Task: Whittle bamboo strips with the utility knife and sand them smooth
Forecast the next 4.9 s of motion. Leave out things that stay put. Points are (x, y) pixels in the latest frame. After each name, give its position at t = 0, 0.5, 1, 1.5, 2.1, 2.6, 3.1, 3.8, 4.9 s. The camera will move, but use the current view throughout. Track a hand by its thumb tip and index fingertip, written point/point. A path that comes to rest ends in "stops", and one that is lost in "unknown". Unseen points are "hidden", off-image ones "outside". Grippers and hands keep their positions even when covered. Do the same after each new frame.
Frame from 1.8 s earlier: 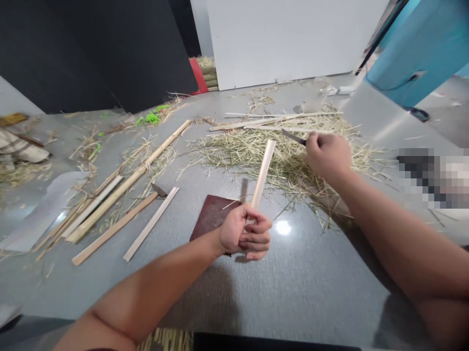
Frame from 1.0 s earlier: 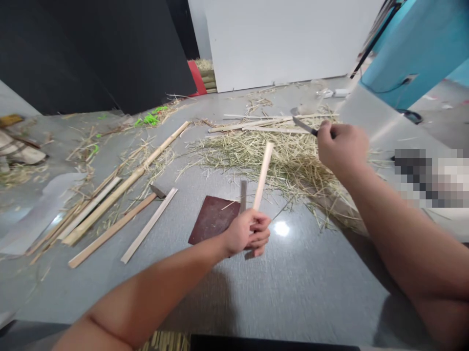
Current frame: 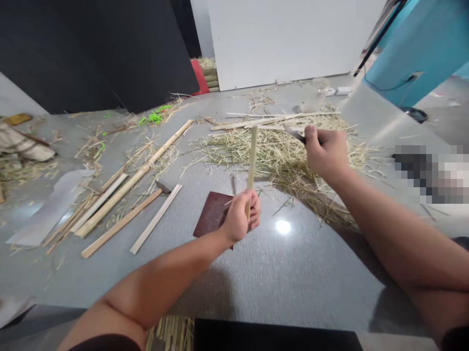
flat bamboo strip: (251, 174) (250, 174) (254, 165) (295, 135) (311, 188) (308, 190) (291, 199) (295, 191) (291, 203)
green and black utility knife: (308, 141) (291, 156) (287, 164) stops
dark red sandpaper sheet: (215, 216) (215, 216) (215, 216) (217, 217) (263, 217) (263, 216) (256, 212) (253, 227) (252, 234)
left hand: (257, 184)/(250, 206) (264, 191)/(266, 194) (271, 196)/(270, 201) (298, 257)/(278, 211) (331, 323)/(289, 315) (309, 276)/(291, 242) (303, 266)/(282, 237) (307, 267)/(291, 235) (312, 285)/(312, 249)
right hand: (304, 123)/(313, 151) (280, 144)/(295, 164) (270, 153)/(272, 152) (295, 147)/(277, 163) (288, 188)/(307, 194) (289, 194)/(279, 184) (280, 200)/(277, 200) (273, 197)/(271, 192) (267, 206)/(278, 210)

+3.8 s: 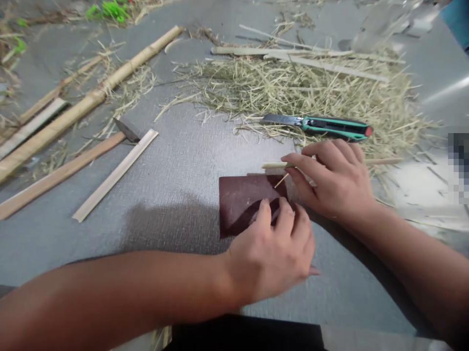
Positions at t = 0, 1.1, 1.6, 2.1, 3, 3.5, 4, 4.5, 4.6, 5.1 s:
flat bamboo strip: (330, 164) (320, 180) (322, 184) (277, 186) (281, 193) (278, 188) (278, 187) (278, 186) (271, 193) (275, 190)
dark red sandpaper sheet: (253, 204) (250, 211) stops
left hand: (319, 262)/(304, 220) (319, 282)/(325, 239) (317, 285)/(327, 240) (318, 289)/(326, 245) (318, 289)/(326, 248) (319, 288)/(326, 244) (318, 286)/(326, 246) (320, 289)/(327, 245) stops
right hand: (292, 168)/(289, 160) (281, 179)/(291, 186) (279, 185)/(289, 181) (291, 198)/(289, 193) (280, 195)/(288, 198) (281, 196)/(284, 197) (284, 196)/(288, 197) (281, 193)/(287, 196) (281, 195)/(291, 202) (279, 194)/(288, 196)

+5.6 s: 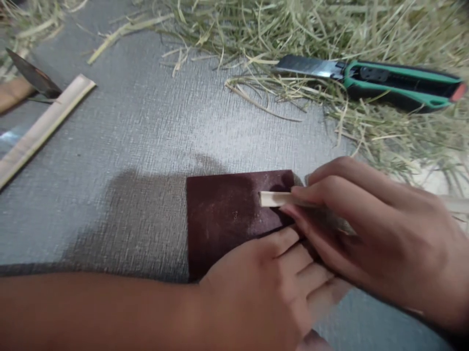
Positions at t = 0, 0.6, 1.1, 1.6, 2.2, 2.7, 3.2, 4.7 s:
flat bamboo strip: (286, 199) (296, 183) (295, 186) (296, 184) (298, 183) (298, 182) (295, 185) hidden

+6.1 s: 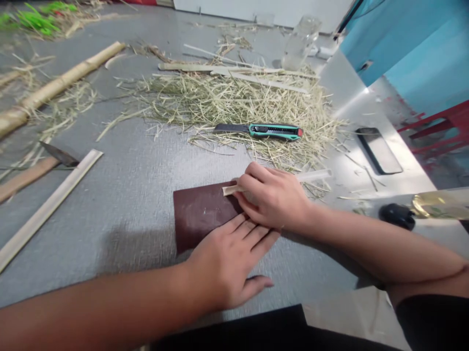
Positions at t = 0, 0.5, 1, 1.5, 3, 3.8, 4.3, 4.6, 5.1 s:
flat bamboo strip: (277, 182) (293, 157) (299, 165) (288, 169) (284, 175) (285, 168) (286, 173) (291, 177) (284, 178)
dark red sandpaper sheet: (207, 214) (215, 208) (215, 201) (232, 199) (219, 193) (219, 190) (221, 196) stops
left hand: (279, 279)/(279, 230) (240, 177)/(225, 154) (228, 170)/(214, 136) (264, 202)/(222, 128) (235, 206)/(223, 158) (235, 206)/(221, 158) (239, 211)/(226, 160) stops
right hand: (237, 189)/(243, 187) (254, 152)/(257, 149) (257, 155)/(259, 150) (244, 160)/(245, 159) (240, 179)/(248, 183) (239, 181)/(244, 182) (240, 181)/(247, 185) (242, 178)/(248, 180) (238, 186)/(246, 187)

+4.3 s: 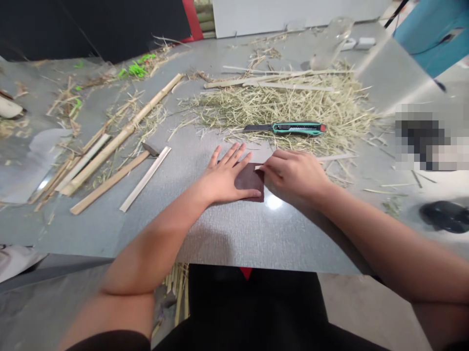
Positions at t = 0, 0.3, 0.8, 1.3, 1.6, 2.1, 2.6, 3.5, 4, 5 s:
flat bamboo strip: (304, 162) (309, 165) (302, 165) (302, 164) (305, 161) (295, 155) (300, 151) (304, 153) (299, 161) (303, 169)

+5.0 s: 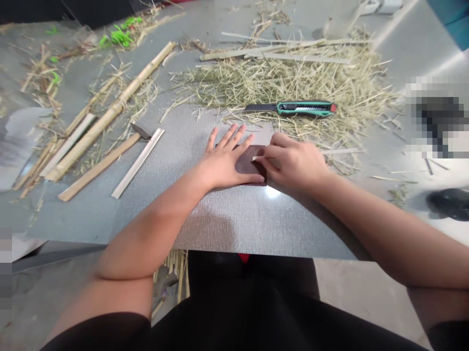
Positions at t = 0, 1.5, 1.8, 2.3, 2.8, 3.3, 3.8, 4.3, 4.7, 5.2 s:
flat bamboo strip: (308, 154) (305, 142) (305, 138) (308, 137) (307, 138) (309, 151) (306, 133) (305, 132) stops

